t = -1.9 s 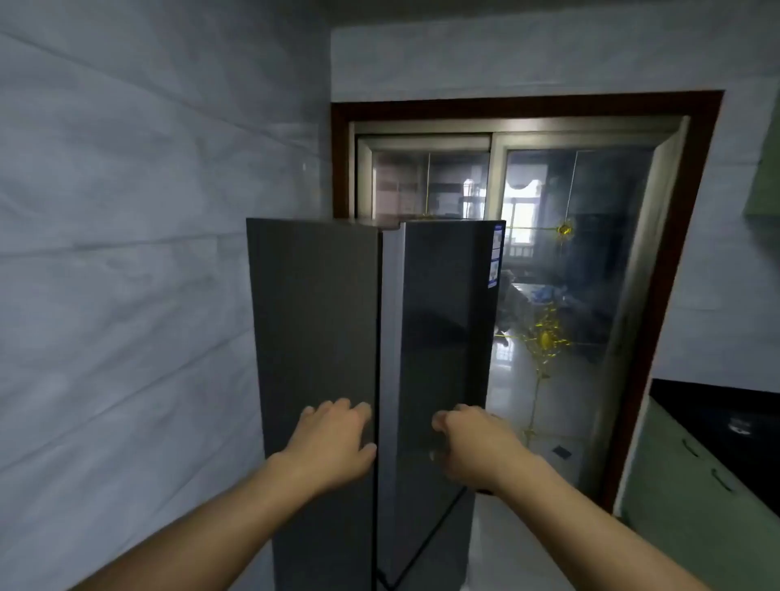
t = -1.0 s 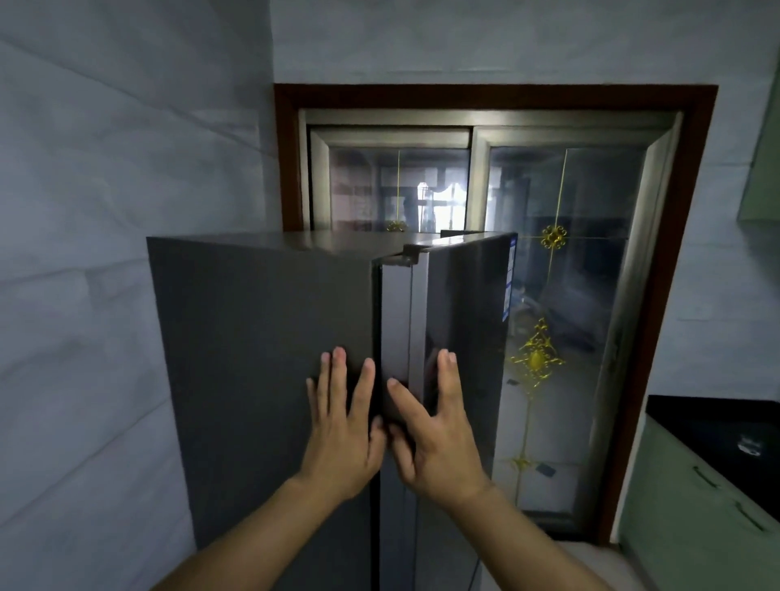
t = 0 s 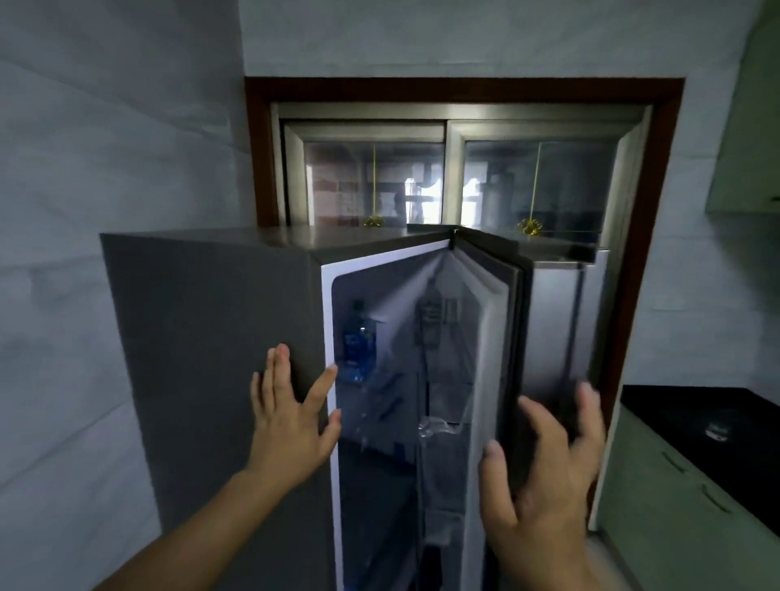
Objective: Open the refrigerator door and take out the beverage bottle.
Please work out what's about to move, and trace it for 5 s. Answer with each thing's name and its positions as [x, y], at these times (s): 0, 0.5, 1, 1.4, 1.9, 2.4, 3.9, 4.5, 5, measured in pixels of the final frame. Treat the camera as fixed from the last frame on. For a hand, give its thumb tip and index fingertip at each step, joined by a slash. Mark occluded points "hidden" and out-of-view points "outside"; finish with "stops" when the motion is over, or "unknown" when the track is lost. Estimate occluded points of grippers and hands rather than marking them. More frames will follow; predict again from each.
gray upper refrigerator door: [512, 433] [559, 447] [585, 414] [582, 389] [564, 360] [552, 351] [599, 390] [564, 435] [473, 436]
blue-labeled beverage bottle: [357, 347] [357, 347] [357, 347] [357, 347] [361, 338] [361, 341] [442, 385] [378, 442] [325, 463]
light blue bottle cap: [358, 305] [358, 305] [358, 305] [358, 305] [360, 305] [359, 308] [445, 311] [392, 351] [335, 361]
left hand: [334, 412]/[330, 363] [329, 411]/[330, 370] [499, 379]/[494, 351] [436, 359]/[423, 346] [375, 345]/[349, 345] [380, 349]/[355, 341] [474, 400]/[428, 372] [399, 476]/[373, 421] [346, 496]/[319, 438]
right hand: [491, 443]/[514, 399] [526, 375]/[539, 382] [551, 359]/[558, 348] [527, 339]/[519, 329] [478, 319]/[471, 307] [476, 322]/[474, 315] [603, 354]/[609, 351] [503, 465]/[492, 399] [437, 448]/[435, 392]

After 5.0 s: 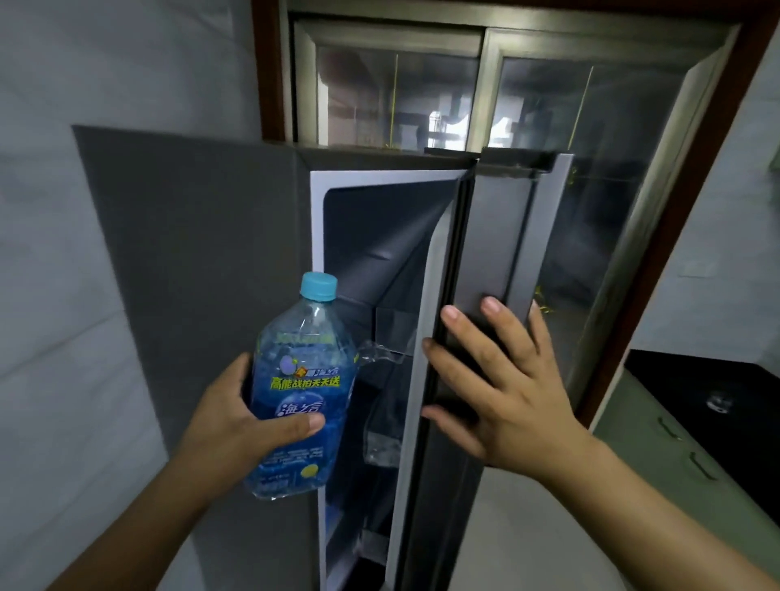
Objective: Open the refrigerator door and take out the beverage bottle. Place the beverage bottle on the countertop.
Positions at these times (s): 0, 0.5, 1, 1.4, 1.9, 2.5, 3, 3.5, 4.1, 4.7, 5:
gray upper refrigerator door: [469, 384] [411, 364] [402, 342] [400, 348] [400, 348] [400, 348] hidden hidden hidden hidden hidden
blue-labeled beverage bottle: [301, 396] [244, 414] [196, 432] [346, 441] outside outside hidden hidden hidden hidden hidden
light blue bottle cap: [318, 286] [251, 298] [191, 307] [355, 314] [730, 488] hidden hidden hidden hidden hidden hidden
left hand: [320, 433]/[297, 369] [269, 453]/[240, 390] [220, 473]/[197, 405] [362, 508]/[335, 417] outside/[621, 549] unknown
right hand: [427, 393]/[432, 333] [344, 362]/[337, 304] [321, 368]/[329, 306] [423, 500]/[364, 533] outside unknown

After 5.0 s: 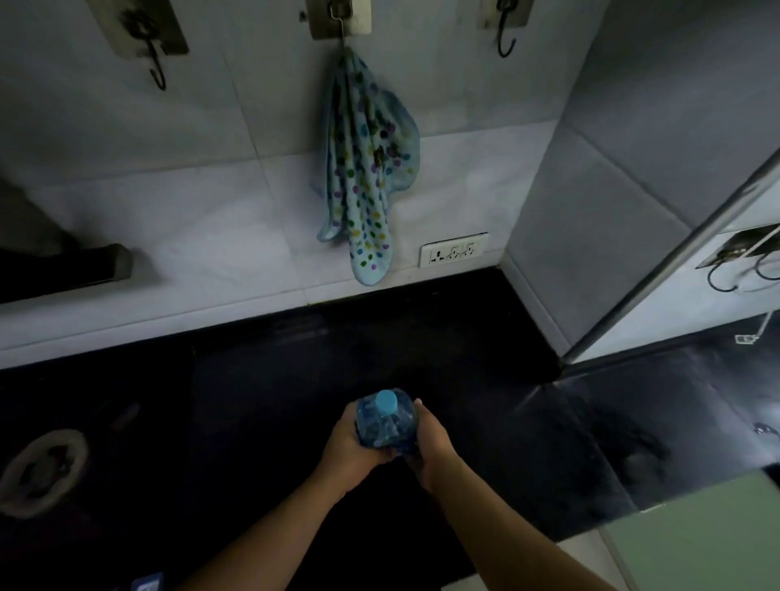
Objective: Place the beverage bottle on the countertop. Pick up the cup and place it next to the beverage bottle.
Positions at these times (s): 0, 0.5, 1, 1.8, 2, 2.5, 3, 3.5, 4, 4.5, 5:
small clear cup with handle: hidden outside outside outside outside outside outside outside outside outside [664, 457]
left hand: [399, 459]/[379, 405] [390, 500]/[372, 468] [485, 517]/[467, 469] outside/[764, 470] outside outside outside outside/[775, 390] outside/[777, 389] [778, 432]/[779, 416] [682, 480]/[655, 458]
right hand: [413, 402]/[390, 417] [418, 417]/[415, 439] [524, 495]/[526, 462] outside outside outside outside outside outside outside [712, 481]/[674, 436]

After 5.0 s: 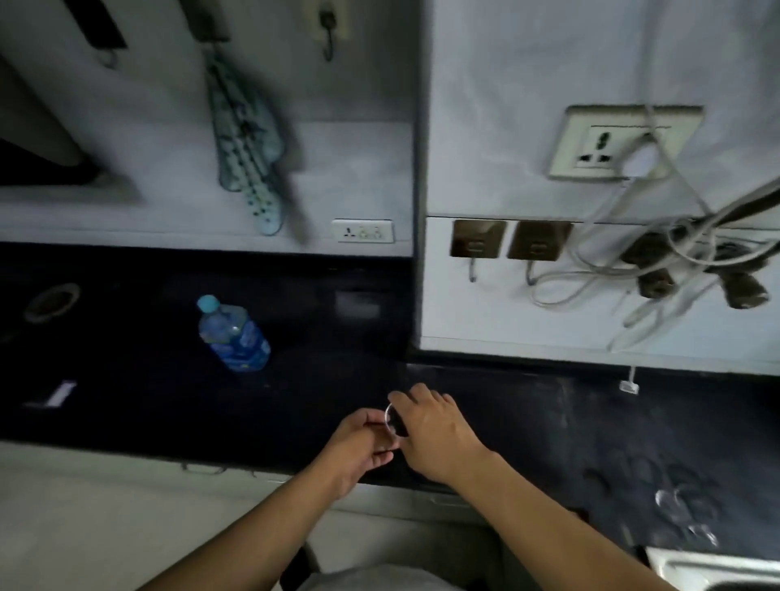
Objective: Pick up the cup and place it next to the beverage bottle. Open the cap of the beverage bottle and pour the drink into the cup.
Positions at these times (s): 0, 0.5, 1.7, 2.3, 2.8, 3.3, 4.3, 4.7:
blue-labeled beverage bottle: [234, 336] [234, 336] [234, 336] [234, 336] [225, 338] [179, 309] [138, 325] [119, 338]
light blue bottle cap: [208, 305] [208, 305] [208, 305] [208, 305] [208, 303] [160, 244] hidden hidden
small clear cup with handle: [401, 422] [235, 410] [223, 400] stops
left hand: [395, 439]/[394, 421] [219, 428]/[227, 411] [216, 411]/[221, 404] [212, 357]/[210, 326] [219, 353]/[217, 323] [174, 327]/[162, 290] [103, 352]/[94, 315] [68, 366]/[72, 323]
right hand: [399, 439]/[391, 394] [216, 422]/[218, 383] [218, 412]/[220, 382] [197, 337]/[212, 318] [194, 299]/[212, 294] [137, 240]/[166, 249] [122, 253]/[155, 273] [102, 266]/[123, 293]

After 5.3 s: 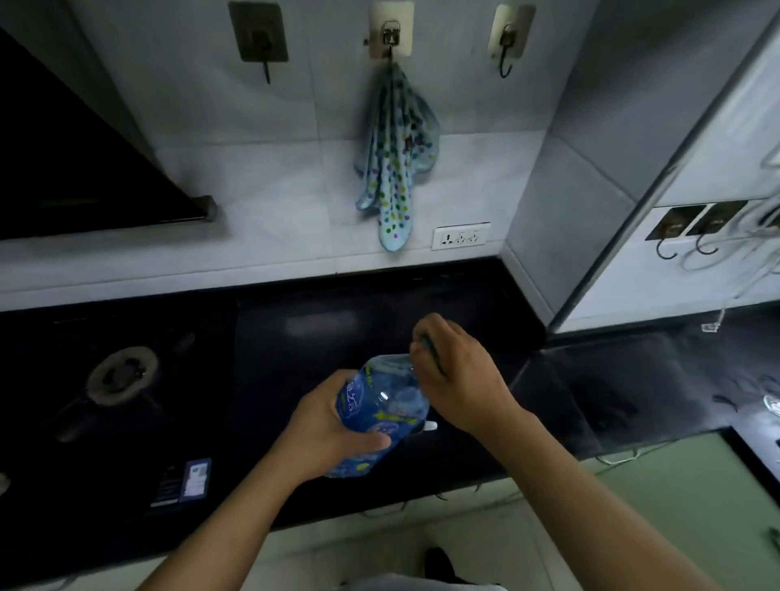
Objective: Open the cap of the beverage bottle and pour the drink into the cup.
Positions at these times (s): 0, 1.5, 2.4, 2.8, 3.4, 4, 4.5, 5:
blue-labeled beverage bottle: [380, 408] [372, 443] [367, 454] [369, 454] [368, 463] stops
light blue bottle cap: [430, 350] [528, 407] stops
left hand: [389, 447]/[377, 387] [394, 471]/[364, 432] [384, 486]/[353, 448] [386, 484]/[352, 446] [382, 493]/[349, 456] [382, 496]/[347, 460] [385, 497]/[347, 460] [388, 500]/[352, 463]
right hand: [413, 341]/[422, 347] [508, 420]/[511, 392] stops

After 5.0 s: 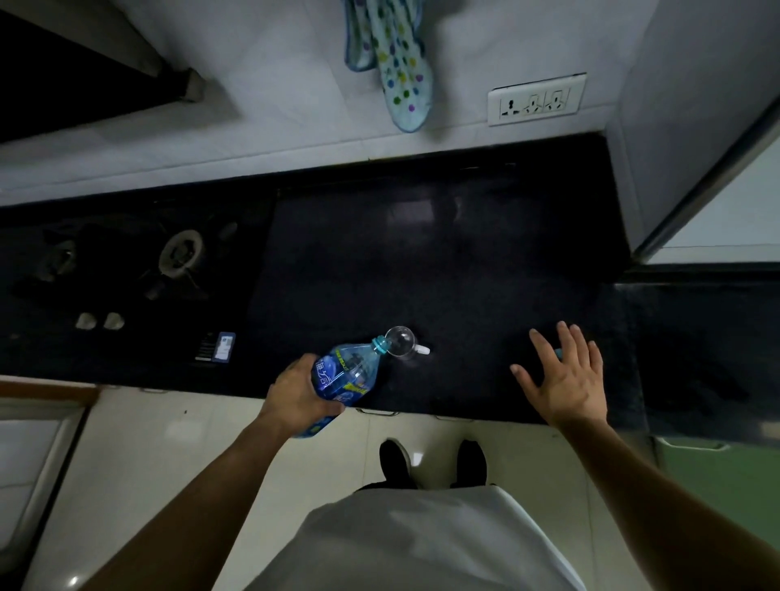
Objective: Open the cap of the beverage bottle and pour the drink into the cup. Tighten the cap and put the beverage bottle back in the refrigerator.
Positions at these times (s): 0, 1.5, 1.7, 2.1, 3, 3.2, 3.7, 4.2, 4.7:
blue-labeled beverage bottle: [342, 377] [354, 340] [351, 344] [335, 341] [337, 327] [331, 329] [324, 322] [310, 357] [265, 328]
light blue bottle cap: [559, 355] [366, 274] [352, 287] [327, 264] [329, 233] [325, 228] [381, 235] [358, 290] [261, 230]
left hand: [345, 412]/[323, 370] [373, 378]/[332, 309] [365, 385]/[327, 308] [357, 380]/[314, 302] [352, 373]/[324, 281] [349, 371]/[320, 280] [343, 370]/[312, 282] [327, 391]/[316, 299] [296, 365]/[237, 293]
right hand: [518, 364]/[540, 333] [371, 283]/[334, 266] [342, 295]/[344, 282] [292, 286]/[348, 256] [293, 275]/[315, 237] [307, 257]/[309, 231] [326, 225]/[411, 253] [305, 299]/[371, 280] [306, 236]/[304, 281]

